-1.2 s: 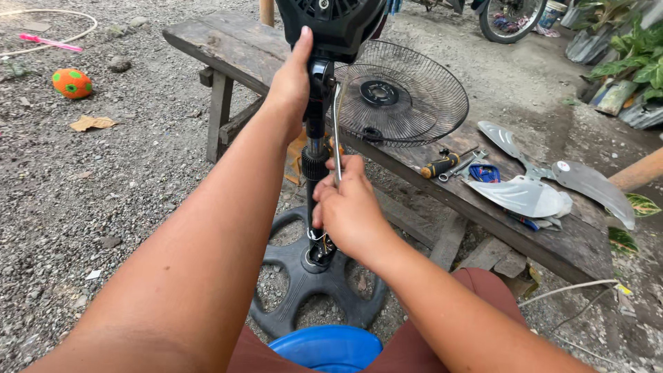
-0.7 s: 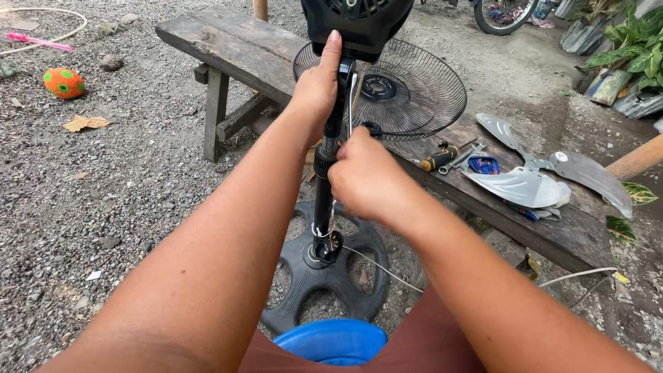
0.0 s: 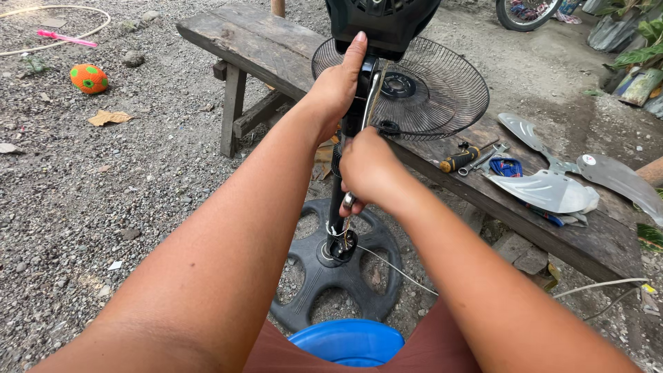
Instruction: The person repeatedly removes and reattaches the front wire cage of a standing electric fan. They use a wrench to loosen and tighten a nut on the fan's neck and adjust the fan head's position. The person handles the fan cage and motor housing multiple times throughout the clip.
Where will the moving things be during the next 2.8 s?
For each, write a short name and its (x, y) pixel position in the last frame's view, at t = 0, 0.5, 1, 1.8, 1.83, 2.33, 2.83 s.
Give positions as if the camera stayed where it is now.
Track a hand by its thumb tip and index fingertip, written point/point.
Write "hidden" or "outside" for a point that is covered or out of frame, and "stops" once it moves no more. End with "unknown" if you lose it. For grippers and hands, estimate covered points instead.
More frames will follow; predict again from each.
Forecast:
silver combination wrench: (366, 124) (374, 100) (383, 69) (375, 145) (372, 147) (362, 135) (357, 136)
black standing fan with motor head: (379, 23) (372, 26) (368, 26) (368, 26) (369, 26) (353, 21) (355, 24)
left hand: (360, 34)/(373, 76) (354, 39)/(371, 79) (348, 37)/(365, 79) (349, 47)/(348, 49) (348, 47)/(350, 49) (328, 41)/(344, 60) (330, 46)/(342, 56)
right hand: (341, 153)/(347, 169) (374, 126)/(381, 103) (392, 73)/(392, 52) (377, 144)/(363, 159) (375, 143)/(360, 158) (367, 120)/(361, 153) (364, 110)/(359, 145)

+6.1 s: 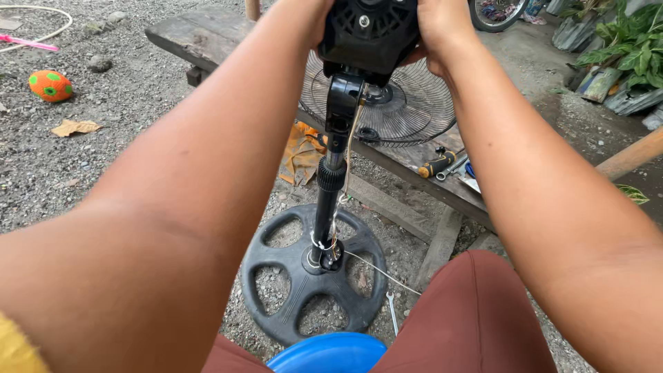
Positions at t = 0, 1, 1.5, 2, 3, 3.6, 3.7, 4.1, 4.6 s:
black standing fan with motor head: (367, 33) (349, 20) (369, 34) (365, 17) (235, 143) (235, 143) (235, 143) hidden hidden
left hand: outside outside outside/(350, 4) outside (300, 201)/(299, 212) (352, 276)/(346, 283) (353, 276)/(348, 284) (328, 291)/(327, 299) (319, 301)/(317, 309)

